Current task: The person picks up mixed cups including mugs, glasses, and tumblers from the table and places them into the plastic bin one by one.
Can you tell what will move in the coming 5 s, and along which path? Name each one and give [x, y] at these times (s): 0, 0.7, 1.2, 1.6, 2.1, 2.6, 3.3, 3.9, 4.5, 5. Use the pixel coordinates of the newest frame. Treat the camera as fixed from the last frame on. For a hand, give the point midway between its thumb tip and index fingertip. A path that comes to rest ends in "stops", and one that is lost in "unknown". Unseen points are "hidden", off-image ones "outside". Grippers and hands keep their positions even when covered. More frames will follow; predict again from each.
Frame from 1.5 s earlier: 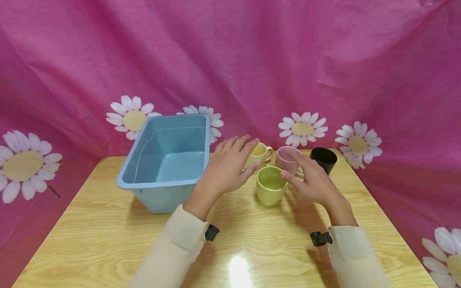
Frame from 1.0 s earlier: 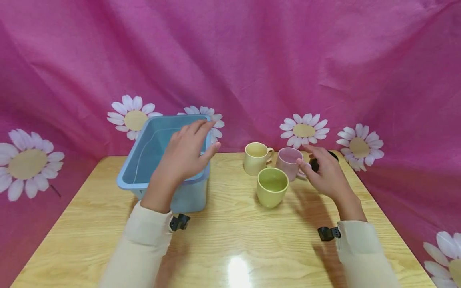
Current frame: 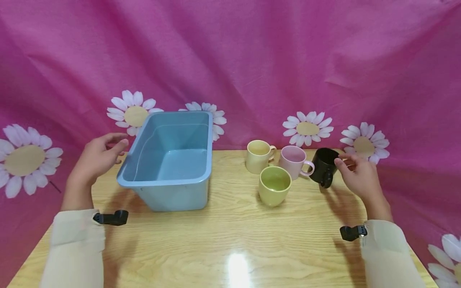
black mug: [324, 166] [324, 166] [324, 166] [324, 166] [325, 164] [325, 163] [327, 163] [333, 125] [302, 96] [261, 89]
left hand: [136, 138] [140, 151] [137, 153] [135, 157] stops
right hand: [335, 157] [335, 173] [329, 175] [328, 175] [326, 174] [326, 173] [329, 172] [338, 139] [314, 108] [278, 101]

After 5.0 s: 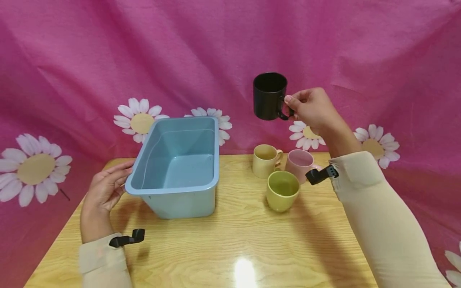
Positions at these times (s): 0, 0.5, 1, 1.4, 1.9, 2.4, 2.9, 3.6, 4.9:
black mug: [270, 96] [232, 99] [196, 108] [178, 119] [170, 130] [175, 142] [181, 154] [179, 161] [183, 162]
right hand: [285, 105] [249, 108] [214, 115] [198, 123] [189, 130] [191, 139] [193, 149] [192, 155] [198, 151]

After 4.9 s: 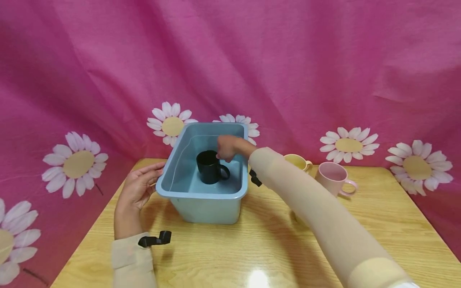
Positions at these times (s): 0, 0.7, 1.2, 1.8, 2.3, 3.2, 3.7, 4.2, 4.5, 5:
pink mug: [332, 177] [332, 177] [332, 177] [332, 177] [332, 177] [332, 177] [332, 177] [337, 181] [342, 181] [356, 154]
right hand: [224, 157] [229, 145] [265, 149] [319, 160] [347, 170] [350, 183] [347, 183] [348, 184] [353, 182] [369, 152]

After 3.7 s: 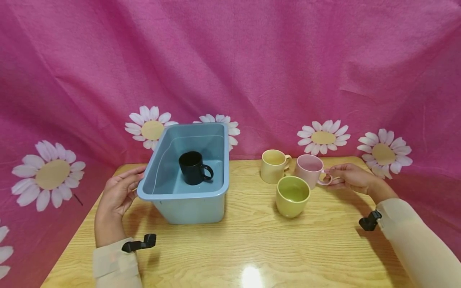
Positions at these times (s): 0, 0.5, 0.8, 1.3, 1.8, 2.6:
pink mug: [308, 170] [309, 170] [313, 170] [322, 143] [297, 118] [235, 118]
right hand: [324, 173] [325, 173] [329, 171] [340, 142] [315, 116] [258, 114]

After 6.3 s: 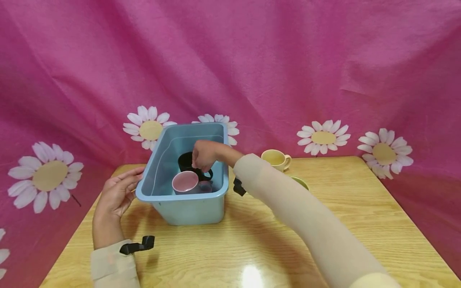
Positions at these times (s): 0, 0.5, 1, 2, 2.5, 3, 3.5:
pale yellow mug: [274, 159] [274, 159] [274, 159] [274, 159] [274, 164] [261, 140] [227, 110]
right hand: [200, 166] [214, 146] [268, 144] [287, 159] [289, 162] [283, 143] [256, 115]

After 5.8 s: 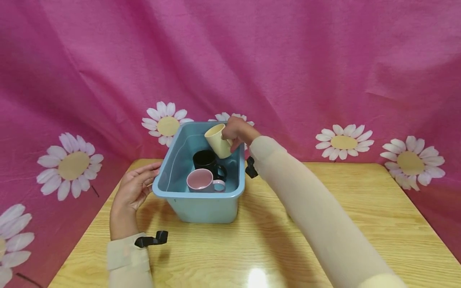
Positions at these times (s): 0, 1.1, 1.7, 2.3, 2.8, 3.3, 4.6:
pale yellow mug: [219, 141] [213, 151] stops
lime green mug: [298, 213] [298, 213] [298, 213] [298, 213] [298, 213] [298, 213] [306, 199]
right hand: [229, 135] [221, 149] [219, 156] [226, 157] [219, 149] [240, 146] [316, 187]

